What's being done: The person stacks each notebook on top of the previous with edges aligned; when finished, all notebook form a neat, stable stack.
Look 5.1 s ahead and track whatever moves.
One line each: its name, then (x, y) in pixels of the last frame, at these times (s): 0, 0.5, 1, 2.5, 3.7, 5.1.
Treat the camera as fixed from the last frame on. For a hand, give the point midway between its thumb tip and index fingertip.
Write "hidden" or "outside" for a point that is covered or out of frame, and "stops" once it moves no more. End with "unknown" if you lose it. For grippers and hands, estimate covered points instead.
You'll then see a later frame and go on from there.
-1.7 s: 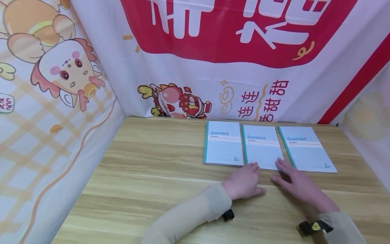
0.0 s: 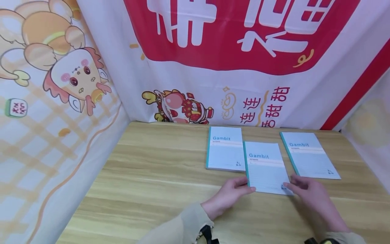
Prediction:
light blue Gambit notebook: (267, 167) (267, 167) (267, 167) (270, 161) (254, 154) (230, 137)
left hand: (251, 183) (248, 180) (244, 175) (248, 173) (230, 166) (208, 148)
right hand: (284, 177) (283, 178) (283, 179) (284, 175) (269, 167) (244, 148)

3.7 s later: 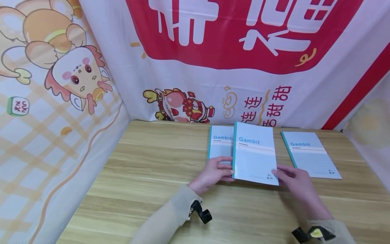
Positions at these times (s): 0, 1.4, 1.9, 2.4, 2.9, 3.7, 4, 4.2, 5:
light blue Gambit notebook: (255, 153) (231, 136) (228, 141) (227, 144) stops
left hand: (231, 165) (209, 147) (207, 150) (207, 154) stops
right hand: (270, 166) (246, 148) (242, 150) (242, 152) stops

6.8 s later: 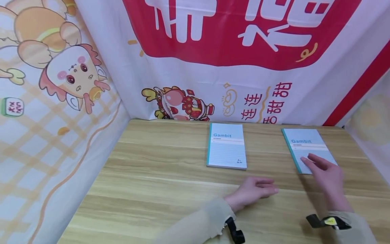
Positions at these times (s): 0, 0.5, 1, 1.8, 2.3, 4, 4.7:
light blue Gambit notebook: (310, 151) (310, 151) (310, 151) (310, 151) (308, 155) (292, 144) (269, 144)
left hand: (272, 184) (289, 174) (296, 168) (295, 167) (294, 167) (267, 158) (244, 160)
right hand: (303, 155) (333, 156) (335, 156) (333, 158) (330, 162) (310, 153) (287, 151)

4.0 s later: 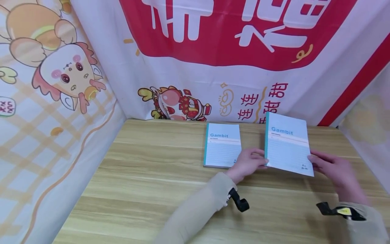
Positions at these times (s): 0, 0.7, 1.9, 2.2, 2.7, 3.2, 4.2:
light blue Gambit notebook: (288, 144) (266, 144) (227, 136) (225, 139) (224, 143) stops
left hand: (264, 158) (241, 160) (204, 150) (203, 153) (203, 155) stops
right hand: (305, 153) (283, 151) (243, 144) (240, 145) (239, 147) stops

